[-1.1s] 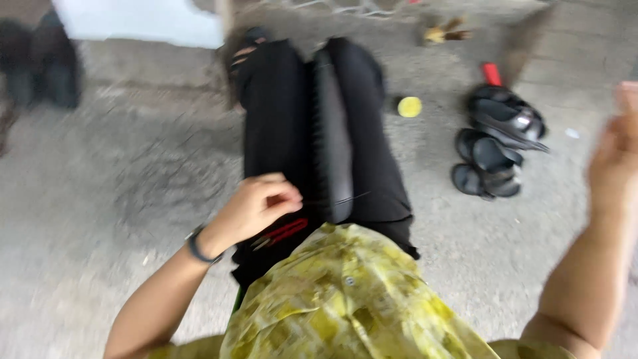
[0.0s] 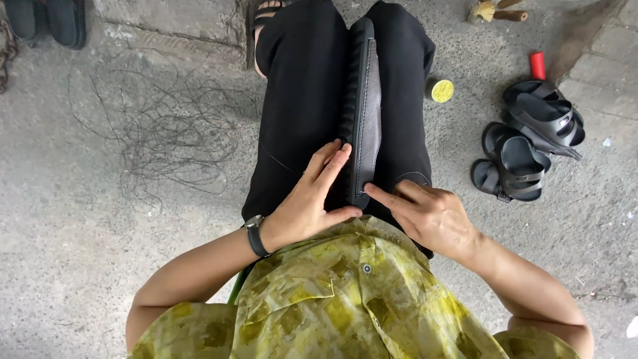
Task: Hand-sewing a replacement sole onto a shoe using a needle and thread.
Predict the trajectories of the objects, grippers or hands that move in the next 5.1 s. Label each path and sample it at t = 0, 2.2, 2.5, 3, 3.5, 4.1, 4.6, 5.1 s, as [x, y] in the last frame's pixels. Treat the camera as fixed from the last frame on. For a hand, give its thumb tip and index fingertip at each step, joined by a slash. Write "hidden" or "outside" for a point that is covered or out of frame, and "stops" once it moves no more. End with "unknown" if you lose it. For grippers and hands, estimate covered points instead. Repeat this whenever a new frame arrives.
black sandal with ridged sole: [362, 115] [367, 140] [365, 142] [364, 140] [363, 135] [361, 127] [364, 131] [360, 123]
sewing awl with wooden handle: [384, 197] hidden [393, 230] [406, 208] [411, 215] [417, 223] [408, 226] [398, 228]
black sewing thread: [411, 176] hidden hidden [380, 228] [479, 228] [382, 213] [446, 236] [350, 209]
left hand: [361, 213]/[348, 145] [369, 230]/[361, 230] [372, 224]/[361, 221] [371, 241]/[359, 236] [357, 229]/[358, 187] [370, 214]/[363, 206] [365, 222]/[356, 189] [345, 196]/[348, 215]
right hand: [396, 202]/[368, 189] [464, 189]/[490, 162] [381, 233]/[378, 219] [400, 216]/[399, 204] [575, 195]/[608, 238] [412, 228]/[408, 223] [523, 224]/[519, 209] [386, 225]/[372, 210]

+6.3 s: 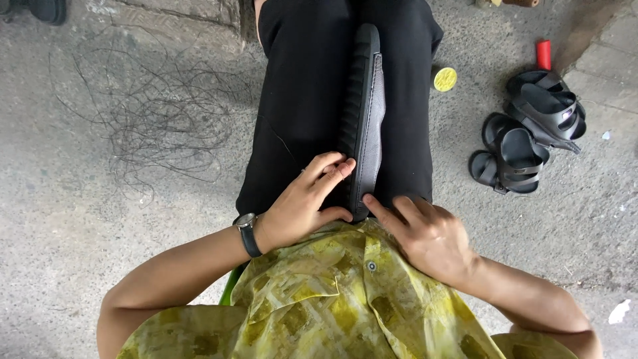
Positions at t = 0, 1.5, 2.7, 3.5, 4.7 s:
sewing awl with wooden handle: [391, 209] [386, 204] [368, 202] hidden hidden
black sewing thread: [285, 150] [345, 196] [339, 199] [382, 209] hidden
left hand: [355, 217]/[356, 158] [347, 215]/[348, 191] [353, 213]/[344, 178] [368, 213]/[371, 190] [352, 209]/[361, 199]
right hand: [394, 213]/[369, 199] [383, 213]/[369, 197] [370, 212]/[361, 198] [418, 217]/[380, 200] unknown

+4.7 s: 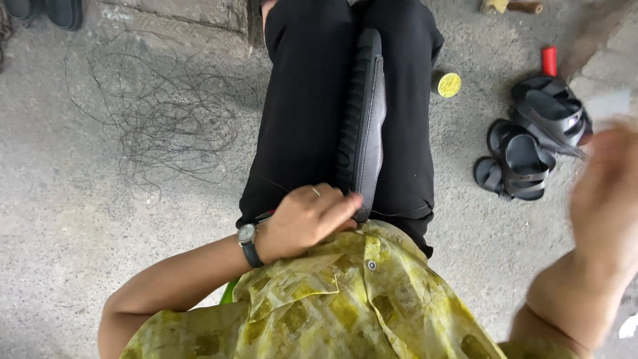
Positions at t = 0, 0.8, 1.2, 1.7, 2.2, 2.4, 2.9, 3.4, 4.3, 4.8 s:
black sandal with ridged sole: [363, 124] [363, 122] [363, 116] [363, 116] [365, 120] [365, 124] [367, 121] [365, 118] [369, 108] [367, 119]
sewing awl with wooden handle: hidden [617, 119] [400, 227] [388, 198] [376, 197] [373, 197] [386, 196] [397, 207] [408, 221] [393, 192]
black sewing thread: hidden [389, 203] [408, 190] [414, 174] [413, 182] [413, 182] [348, 191] [382, 201] [417, 167] [417, 170]
left hand: [352, 211]/[361, 200] [349, 216]/[347, 206] [354, 187]/[363, 202] [320, 137]/[331, 107] [358, 212]/[358, 146] [354, 210]/[344, 172] [353, 211]/[351, 187] [367, 211]/[362, 214] [353, 121]/[362, 156] [354, 197]/[357, 129]

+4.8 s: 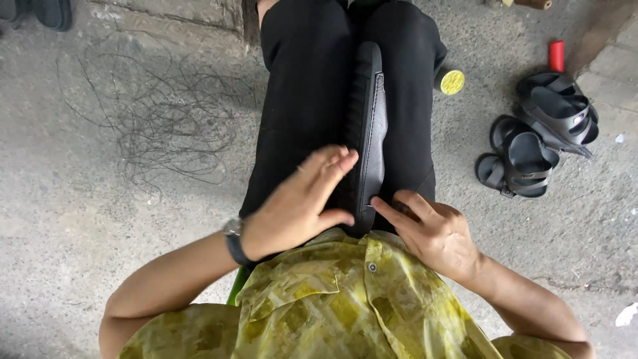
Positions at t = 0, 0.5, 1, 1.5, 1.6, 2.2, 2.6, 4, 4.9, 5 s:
sewing awl with wooden handle: [393, 208] [373, 203] [386, 205] [410, 208] [421, 212] [389, 216] [416, 208] [376, 198] stops
black sewing thread: [418, 187] [417, 187] [350, 201] [270, 193] [270, 194] [374, 211] [396, 202] hidden [346, 206] [348, 196]
left hand: [353, 215]/[356, 149] [356, 222]/[356, 162] [352, 213]/[348, 192] [374, 224]/[375, 176] [373, 219]/[375, 175] [362, 228]/[359, 230] [350, 218]/[328, 206] [355, 221]/[354, 161] [340, 227]/[341, 227] [341, 213]/[348, 207]
right hand: [400, 212]/[376, 201] [376, 214]/[368, 199] [383, 216]/[372, 200] [413, 222]/[376, 202] [422, 231]/[385, 203] [400, 222]/[384, 217] [441, 193]/[447, 173] [381, 206]/[370, 191] [378, 211]/[376, 194] [375, 210]/[375, 194]

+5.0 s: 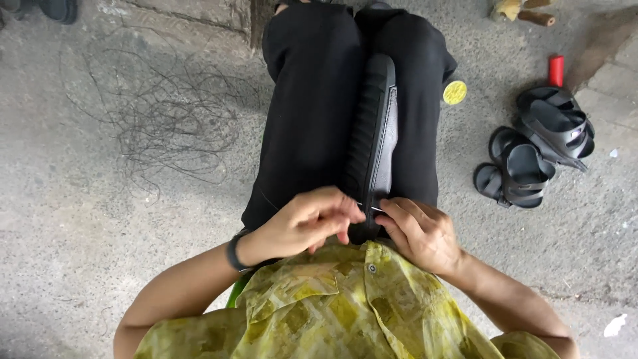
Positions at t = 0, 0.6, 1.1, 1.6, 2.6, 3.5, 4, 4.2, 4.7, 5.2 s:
sewing awl with wooden handle: [383, 210] [405, 229] [400, 227] [396, 225] [384, 205] [394, 216] [396, 211] [402, 217] [415, 231] [400, 201]
black sewing thread: [355, 204] [389, 217] [406, 199] [356, 171] [354, 197] [377, 209] [375, 208] [378, 206] [433, 181] [436, 179]
left hand: [348, 222]/[356, 217] [372, 223]/[381, 219] [362, 231]/[341, 205] [349, 105]/[360, 145] [359, 226]/[347, 220] [368, 228]/[365, 227] [373, 220]/[359, 227] [371, 229]/[364, 222] [366, 189]/[377, 207] [342, 140]/[346, 108]
right hand: [381, 220]/[382, 203] [417, 233]/[403, 217] [525, 191]/[541, 172] [393, 216]/[380, 202] [381, 215]/[381, 200] [405, 223]/[395, 219] [407, 218]/[400, 217] [481, 203]/[470, 199] [404, 227]/[389, 216] [411, 208]/[386, 192]

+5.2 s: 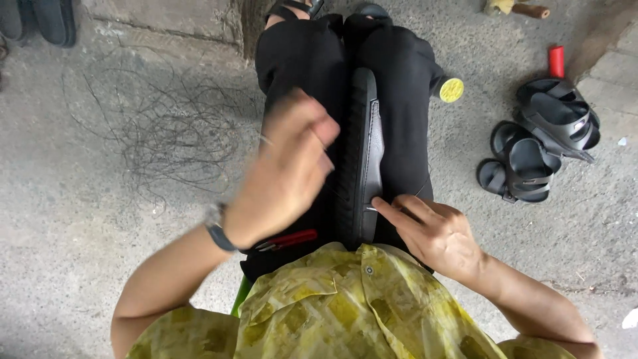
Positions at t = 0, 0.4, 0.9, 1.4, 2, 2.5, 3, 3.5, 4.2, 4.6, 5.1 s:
sewing awl with wooden handle: [389, 210] [386, 209] [381, 208] [384, 210] [375, 209] [412, 210] [403, 210] [543, 209] [389, 208] [390, 204] [368, 212]
black sewing thread: [421, 189] [281, 161] [281, 161] [281, 161] [340, 215] [362, 210] [382, 205] [366, 208] [341, 165] [376, 183] [410, 201]
left hand: [327, 154]/[327, 124] [356, 227]/[356, 157] [357, 227]/[356, 157] [359, 230]/[356, 167] [341, 238]/[339, 238] [363, 212]/[358, 195] [369, 224]/[367, 222] [353, 226]/[346, 224] [336, 117]/[333, 141] [354, 222]/[357, 155] [349, 234]/[354, 169]
right hand: [400, 217]/[375, 201] [400, 217]/[372, 200] [398, 218]/[371, 203] [385, 221]/[369, 202] [374, 219]/[371, 198] [414, 216]/[385, 201] [407, 218]/[399, 214] [526, 193]/[518, 169] [388, 214]/[377, 195] [405, 211]/[375, 196] [370, 219]/[362, 207]

